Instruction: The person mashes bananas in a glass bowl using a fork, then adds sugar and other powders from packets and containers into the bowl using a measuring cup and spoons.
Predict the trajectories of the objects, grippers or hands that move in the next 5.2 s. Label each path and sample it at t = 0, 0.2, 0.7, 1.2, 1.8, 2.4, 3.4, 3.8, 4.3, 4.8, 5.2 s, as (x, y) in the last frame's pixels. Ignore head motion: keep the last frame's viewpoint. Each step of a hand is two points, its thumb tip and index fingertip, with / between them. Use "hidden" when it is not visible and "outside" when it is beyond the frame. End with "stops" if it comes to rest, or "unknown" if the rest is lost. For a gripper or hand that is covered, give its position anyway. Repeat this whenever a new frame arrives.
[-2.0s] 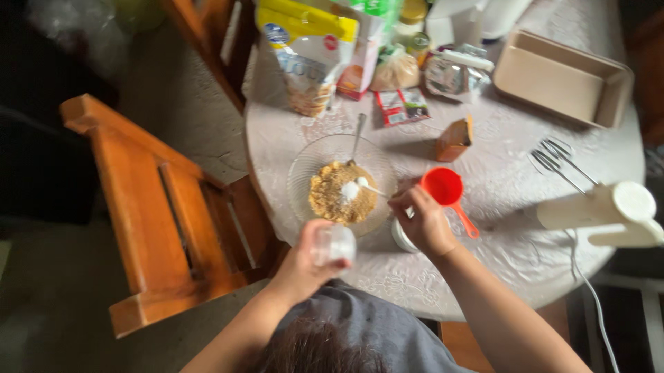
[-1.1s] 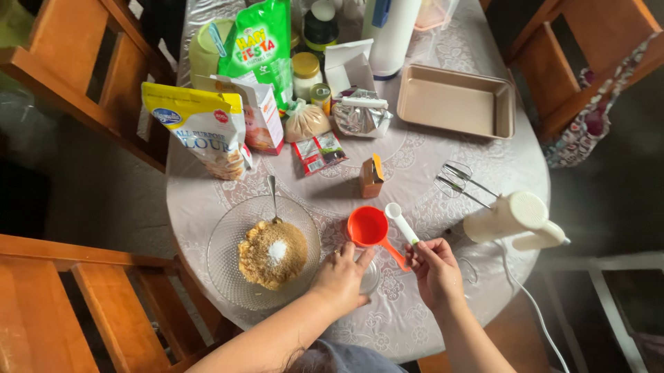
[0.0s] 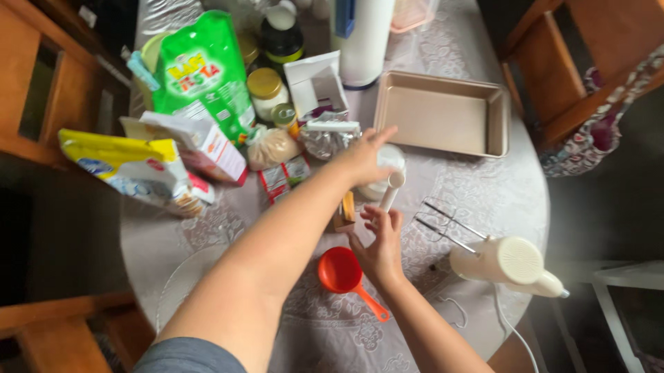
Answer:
white measuring spoon: (390, 194) (383, 188) (393, 191) (383, 194) (374, 200) (260, 281) (207, 283) (224, 295) (213, 320) (216, 314) (225, 296)
small orange box: (344, 211) (344, 211) (346, 219) (355, 213) (357, 234) stops
small clear bag of white powder: hidden hidden (339, 217) (327, 222) (305, 230) (229, 323) (191, 323) (196, 306) (198, 304) (194, 311) (207, 317)
left hand: (389, 175)/(391, 131) (339, 177)/(338, 172) (335, 228)/(335, 211) (341, 215)/(342, 215) (292, 215)/(283, 210) (209, 339)/(213, 311) (155, 325)/(176, 312) (150, 312)/(168, 298) (156, 307)/(170, 296) (169, 343)/(160, 286) (161, 334)/(174, 288)
right hand: (351, 233)/(367, 206) (348, 227)/(363, 204) (368, 223)/(372, 207) (343, 238)/(364, 202) (327, 258)/(348, 218) (271, 323)/(264, 281) (205, 304)/(234, 305) (247, 316)/(245, 294) (248, 336)/(234, 314) (243, 304)/(232, 292) (247, 294)/(257, 294)

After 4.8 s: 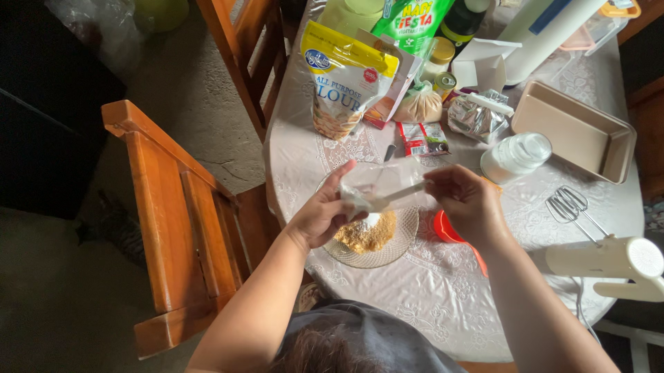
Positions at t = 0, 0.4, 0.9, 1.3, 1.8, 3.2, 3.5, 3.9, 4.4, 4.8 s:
white measuring spoon: (400, 194) (398, 188) (389, 208) (389, 212) (389, 211) (413, 200) (394, 218) (401, 225) (413, 234) (467, 191)
small clear bag of white powder: (380, 186) (387, 196) (382, 199) (383, 203) (375, 205) (325, 187) (317, 178) (323, 177) (383, 192) (448, 196)
left hand: (355, 203)/(352, 160) (346, 195)/(362, 166) (350, 183)/(366, 171) (354, 211)/(360, 176) (355, 209)/(359, 182) (299, 183)/(307, 165) (283, 177)/(293, 158) (291, 177)/(304, 161) (358, 188)/(368, 179) (438, 215)/(434, 194)
right hand: (431, 191)/(426, 179) (421, 191)/(430, 193) (410, 207)/(414, 210) (411, 213)/(412, 210) (417, 208)/(424, 207) (440, 204)/(445, 204) (412, 241)/(415, 237) (417, 252)/(422, 251) (428, 258)/(436, 259) (481, 228)/(480, 217)

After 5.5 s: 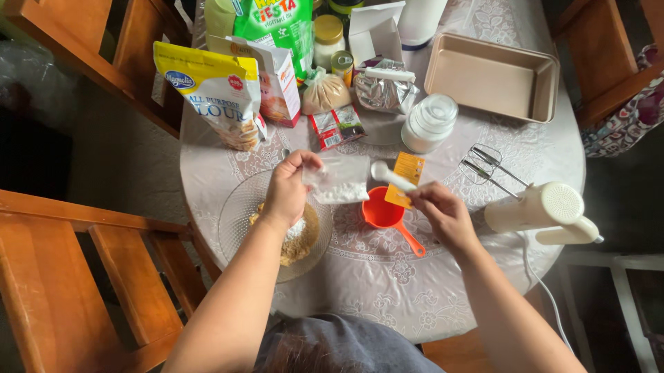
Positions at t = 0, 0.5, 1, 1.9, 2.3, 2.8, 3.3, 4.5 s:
white measuring spoon: (397, 180) (393, 208) stops
small orange box: (405, 179) (405, 179) (405, 179) (416, 170) (414, 165) (413, 158) (417, 142) (426, 147)
small clear bag of white powder: (338, 180) (380, 194) (422, 189) (448, 165) (426, 157) hidden hidden hidden
silver and red foil baking powder pouch: (384, 88) (384, 88) (384, 88) (384, 88) (384, 88) (384, 88) (384, 88) (414, 199)
white bag clip: (389, 75) (389, 75) (389, 75) (389, 75) (389, 75) (389, 75) (389, 75) (429, 176)
left hand: (314, 175)/(321, 167) (369, 192)/(364, 183) (404, 183)/(408, 171) (412, 156)/(413, 154) (411, 145)/(411, 143) (410, 142)/(411, 142) (413, 111)/(412, 108) (415, 194)/(417, 162)
right hand: (417, 203)/(411, 198) (414, 222)/(420, 205) (444, 186)/(439, 178) (465, 178)/(460, 167) (438, 175)/(431, 168) (420, 153)/(418, 148) (428, 144)/(421, 130) (456, 179)/(444, 171)

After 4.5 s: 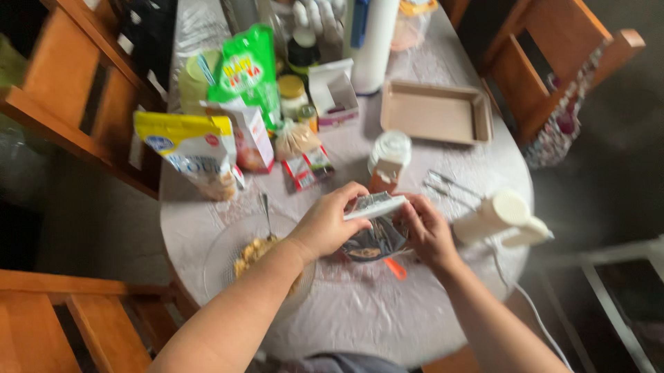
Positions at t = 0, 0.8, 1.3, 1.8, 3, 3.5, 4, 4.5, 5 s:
silver and red foil baking powder pouch: (373, 230) (353, 306) (351, 304) (352, 306) (335, 280) (335, 283) (333, 283) (331, 282) (230, 248)
white bag clip: (375, 208) (365, 293) (435, 267) (435, 285) stops
left hand: (369, 225)/(366, 198) (333, 313)/(350, 313) (331, 317)/(342, 302) (333, 310)/(334, 291) (321, 279)/(316, 277) (318, 279)/(305, 273) (298, 263)/(291, 269) (258, 318)/(298, 295) (129, 349)/(226, 274)
right hand: (405, 207)/(395, 202) (365, 310)/(364, 313) (438, 290)/(436, 290) (383, 310)/(391, 281) (348, 260)/(353, 243) (332, 277)/(322, 252) (346, 319)/(342, 315) (310, 316)/(299, 309) (189, 313)/(169, 294)

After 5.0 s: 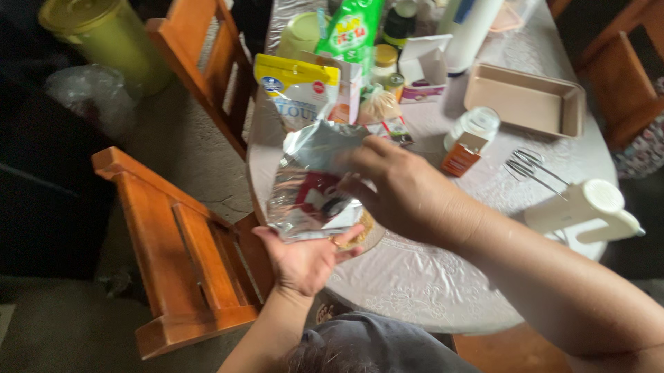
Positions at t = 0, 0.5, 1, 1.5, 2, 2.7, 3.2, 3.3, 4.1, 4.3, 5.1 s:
white measuring spoon: (438, 208) (438, 208) (436, 205) (393, 176) hidden hidden hidden hidden (334, 185) (352, 184) (368, 216)
silver and red foil baking powder pouch: (316, 184) (252, 213) (266, 210) (291, 208) (284, 213) (293, 209) (298, 203) (294, 202) (282, 199) (273, 202) (265, 181)
left hand: (255, 228)/(325, 196) (191, 214)/(221, 194) (215, 212)/(234, 196) (240, 203)/(259, 190) (251, 210)/(262, 194) (242, 194)/(261, 191) (248, 183)/(264, 188) (240, 183)/(259, 188) (227, 196)/(247, 190) (218, 202)/(235, 195) (211, 199)/(230, 187)
right hand: (348, 183)/(337, 163) (311, 247)/(292, 225) (453, 210)/(457, 199) (438, 181)/(432, 171) (316, 211)/(316, 208) (313, 220)/(316, 189) (340, 203)/(330, 193) (344, 203)/(341, 208) (365, 182)/(359, 184) (388, 185)/(381, 186) (382, 233)/(383, 230)

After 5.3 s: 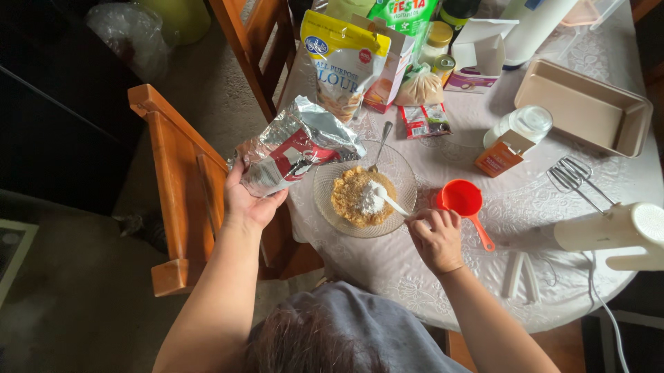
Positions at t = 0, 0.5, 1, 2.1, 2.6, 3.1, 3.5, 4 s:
white measuring spoon: (393, 204) (405, 197) (408, 200) hidden hidden hidden hidden hidden
silver and red foil baking powder pouch: (297, 148) (295, 151) (296, 149) (537, 173) (566, 189) (533, 217) (523, 221) (541, 247)
left hand: (239, 156)/(260, 149) (238, 159)/(260, 152) (238, 159)/(264, 151) (463, 173)/(499, 183) (542, 159)/(549, 152) (512, 168)/(523, 159) (514, 188)/(509, 188) (522, 187)/(544, 185)
right hand: (408, 224)/(413, 226) (418, 218)/(422, 218) (420, 223)/(424, 220) (641, 166)/(631, 161) outside/(650, 157) (598, 208)/(600, 193) (576, 228)/(567, 219) (603, 231)/(593, 226)

